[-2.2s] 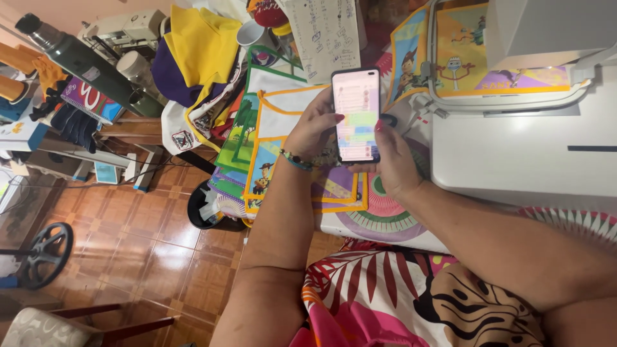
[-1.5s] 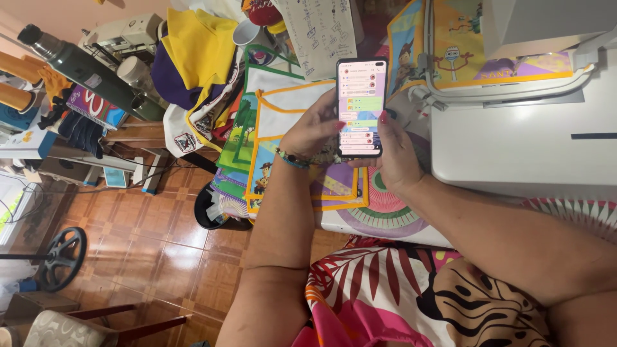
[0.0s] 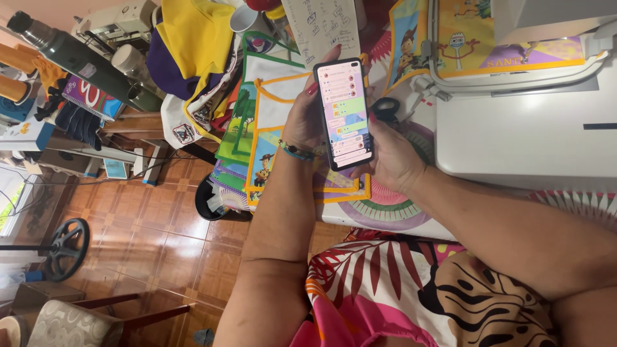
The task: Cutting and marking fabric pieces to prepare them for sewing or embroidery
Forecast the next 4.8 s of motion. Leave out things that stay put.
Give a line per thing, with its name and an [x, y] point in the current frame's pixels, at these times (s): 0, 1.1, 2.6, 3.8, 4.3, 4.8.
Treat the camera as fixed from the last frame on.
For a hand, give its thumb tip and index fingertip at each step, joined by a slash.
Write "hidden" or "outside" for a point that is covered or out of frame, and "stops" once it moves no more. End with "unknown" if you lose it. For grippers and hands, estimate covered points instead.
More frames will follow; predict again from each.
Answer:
black smartphone: [344, 114] [346, 112] [330, 75] [323, 35] [325, 22] [325, 22]
left hand: [317, 88]/[341, 51] [318, 87]/[340, 54] [309, 73]/[310, 64] [309, 42]/[306, 31] [454, 246]/[436, 241] [468, 245]/[444, 238]
right hand: [369, 118]/[345, 121] [372, 118]/[353, 116] [382, 115]/[368, 110] [342, 169]/[329, 169] [325, 234]/[324, 224] [345, 252]/[347, 243]

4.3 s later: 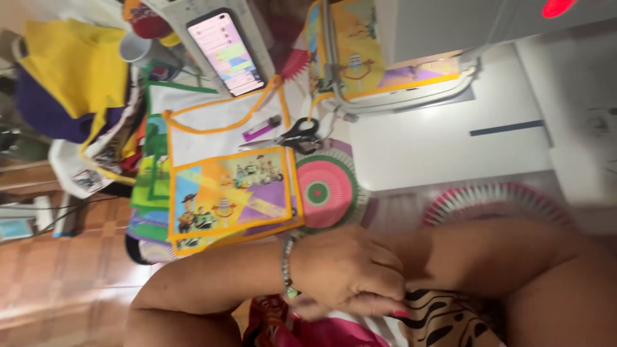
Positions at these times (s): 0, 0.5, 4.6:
left hand: [390, 270]/[373, 267] [403, 263]/[381, 258] [406, 252]/[400, 250]
right hand: [271, 269]/[269, 258] [297, 276]/[298, 266] unknown

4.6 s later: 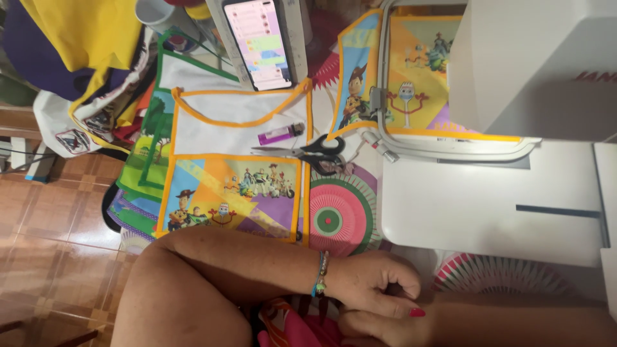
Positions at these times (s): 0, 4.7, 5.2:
left hand: [412, 310]/[404, 304] [224, 72]/[225, 75] [225, 73]/[226, 77]

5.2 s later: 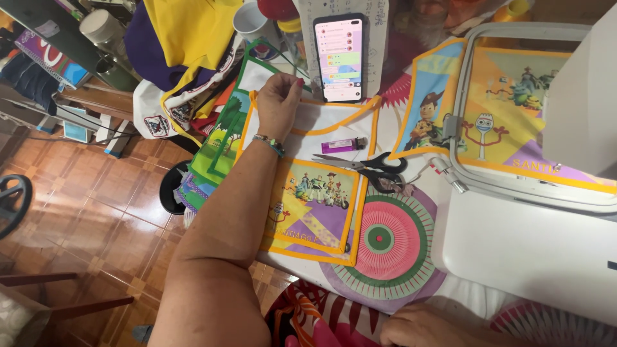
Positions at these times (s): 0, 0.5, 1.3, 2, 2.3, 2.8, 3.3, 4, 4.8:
left hand: [300, 81]/[300, 85] [303, 82]/[301, 90] [319, 104]/[319, 96] [328, 113]/[315, 103] [327, 100]/[310, 94] [343, 107]/[295, 74] [352, 99]/[296, 61] [354, 95]/[297, 59] [325, 70]/[300, 59]

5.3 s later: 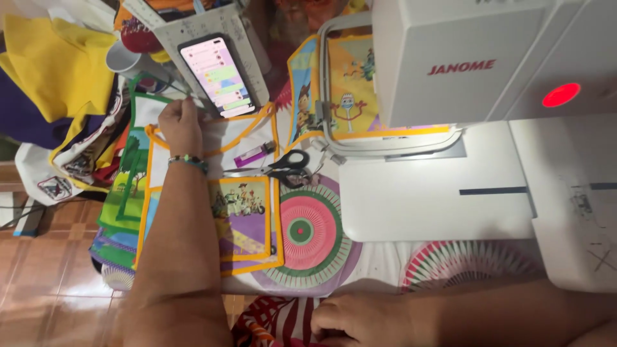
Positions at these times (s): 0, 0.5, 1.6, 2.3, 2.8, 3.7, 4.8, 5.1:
right hand: outside/[325, 339] outside/[324, 339] outside/[324, 338] [317, 344]/[319, 336] outside/[321, 337] outside/[321, 334] [318, 345]/[320, 335] [322, 345]/[320, 334]

